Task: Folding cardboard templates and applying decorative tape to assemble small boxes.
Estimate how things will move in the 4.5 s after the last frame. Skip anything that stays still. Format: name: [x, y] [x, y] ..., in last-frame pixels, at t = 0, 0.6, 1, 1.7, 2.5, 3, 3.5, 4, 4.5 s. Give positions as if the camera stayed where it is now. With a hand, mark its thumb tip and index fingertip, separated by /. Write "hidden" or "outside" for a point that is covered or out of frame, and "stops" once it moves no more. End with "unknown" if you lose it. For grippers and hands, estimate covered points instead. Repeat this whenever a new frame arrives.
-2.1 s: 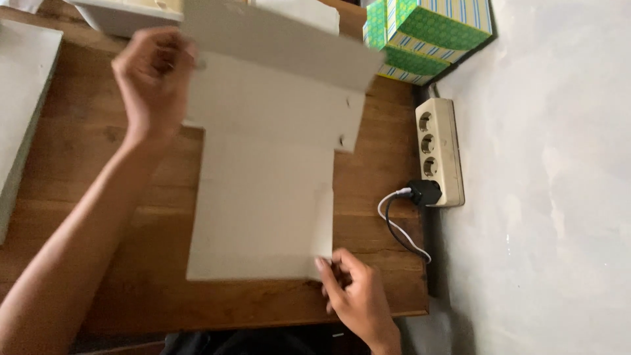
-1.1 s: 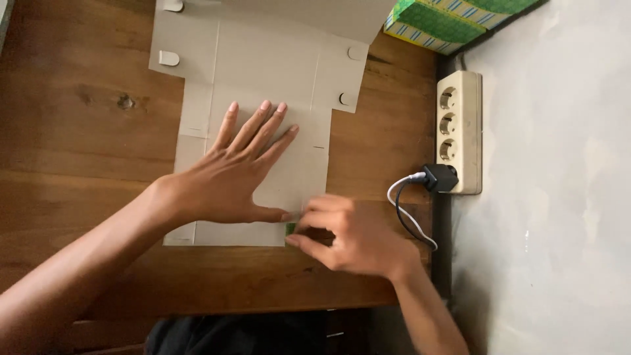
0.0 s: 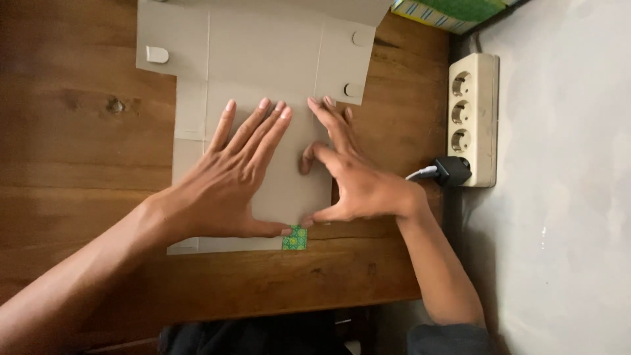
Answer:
right hand: [299, 224]/[309, 176] [293, 246]/[309, 172] [297, 230]/[310, 176] [296, 257]/[307, 173] [293, 241]/[309, 176] [298, 233]/[308, 180] [299, 231]/[310, 180] [293, 258]/[308, 177] [300, 223]/[314, 183]

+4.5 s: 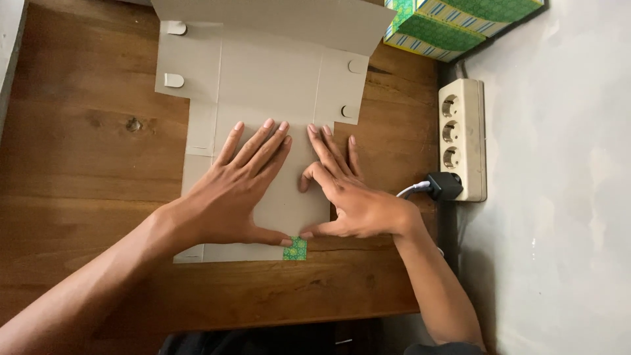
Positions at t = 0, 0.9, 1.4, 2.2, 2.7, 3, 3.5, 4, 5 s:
left hand: [293, 248]/[290, 140] [293, 250]/[290, 141] [292, 240]/[290, 153] [207, 288]/[164, 252] [236, 299]/[215, 258] [225, 268]/[233, 256] [215, 252]/[240, 171] [211, 245]/[243, 158] [221, 250]/[247, 157]
right hand: [299, 234]/[313, 196] [301, 241]/[310, 200] [295, 258]/[311, 200] [301, 253]/[263, 174] [294, 261]/[241, 194] [294, 267]/[243, 232] [286, 264]/[218, 251] stops

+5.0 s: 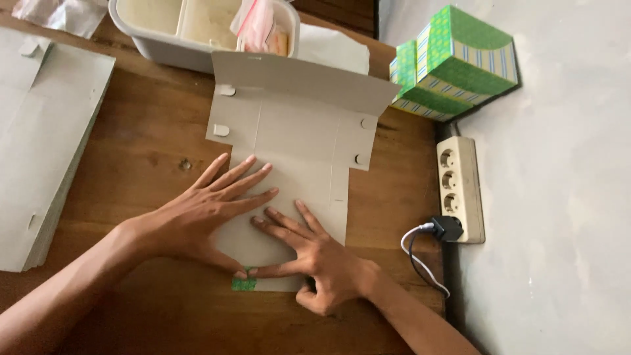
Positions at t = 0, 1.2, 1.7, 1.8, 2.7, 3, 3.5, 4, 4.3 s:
left hand: [246, 277]/[278, 193] [246, 275]/[278, 198] [246, 277]/[280, 196] [249, 283]/[280, 193] [245, 279]/[276, 191] [243, 297]/[278, 189] [252, 266]/[277, 231] [219, 278]/[231, 280] [226, 285]/[225, 275]
right hand: [307, 288]/[248, 276] [307, 285]/[251, 274] [307, 285]/[251, 276] [308, 284]/[255, 275] [307, 282]/[253, 275] [307, 283]/[254, 276] [334, 265]/[296, 271] [338, 280]/[333, 279] [349, 283]/[328, 260]

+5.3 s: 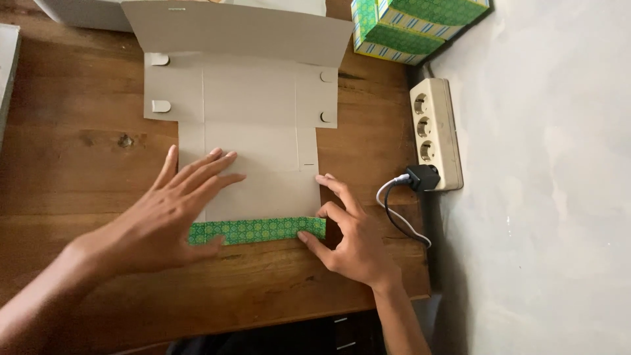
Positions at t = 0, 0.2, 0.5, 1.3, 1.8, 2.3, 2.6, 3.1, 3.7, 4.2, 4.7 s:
left hand: [228, 244]/[245, 177] [221, 242]/[284, 209] [253, 255]/[279, 228] [277, 239]/[274, 242] [280, 241]/[286, 231] [283, 240]/[285, 234] [278, 241]/[283, 234] [279, 249]/[282, 236] [283, 245]/[277, 239] [285, 241]/[269, 240] [285, 239]/[275, 236]
right hand: [300, 235]/[318, 226] [300, 232]/[318, 227] [303, 238]/[322, 236] [294, 209]/[306, 204] [295, 214]/[310, 201] [293, 232]/[314, 204] [288, 233]/[313, 206] [283, 282]/[294, 234] [282, 265]/[295, 215] [283, 267]/[297, 217] [289, 269]/[300, 221]

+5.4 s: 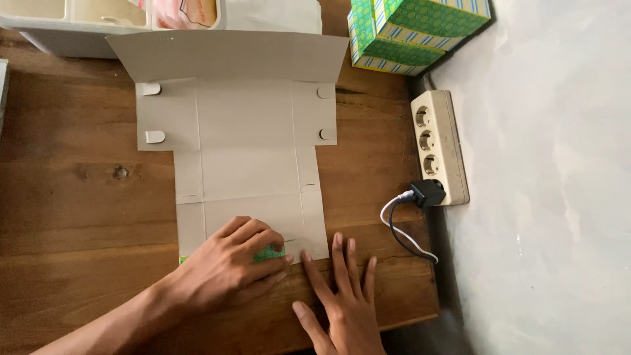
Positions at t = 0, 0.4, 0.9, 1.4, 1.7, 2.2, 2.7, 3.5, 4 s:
left hand: [285, 269]/[275, 267] [286, 267]/[275, 265] [288, 269]/[277, 265] [288, 269]/[279, 264] [284, 270]/[285, 263] [287, 268]/[278, 263] [212, 288]/[192, 239] [208, 289]/[198, 260] [238, 306]/[212, 265]
right hand: [295, 303]/[306, 253] [292, 294]/[300, 244] [287, 293]/[297, 243] [291, 289]/[297, 242] [288, 271]/[293, 226] [295, 298]/[301, 251] [242, 307]/[256, 249] [235, 306]/[245, 250] [235, 297]/[222, 260]

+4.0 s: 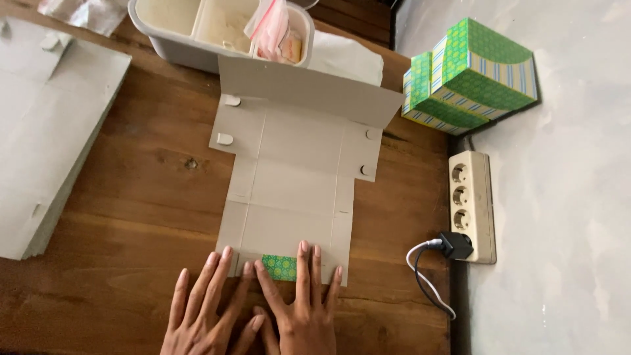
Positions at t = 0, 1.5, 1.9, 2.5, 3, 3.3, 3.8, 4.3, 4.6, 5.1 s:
left hand: [261, 311]/[249, 264] [271, 303]/[245, 250] [267, 309]/[245, 256] [269, 309]/[247, 252] [262, 311]/[243, 261] [259, 312]/[243, 264] [259, 298]/[250, 253] [250, 304]/[245, 261] [253, 272]/[237, 250] [206, 293]/[229, 290]
right hand: [258, 302]/[258, 262] [259, 306]/[260, 262] [260, 307]/[260, 262] [259, 306]/[260, 262] [258, 305]/[261, 262] [257, 305]/[261, 263] [256, 305]/[260, 262] [253, 305]/[260, 263] [286, 295]/[306, 257] [360, 292]/[348, 271]

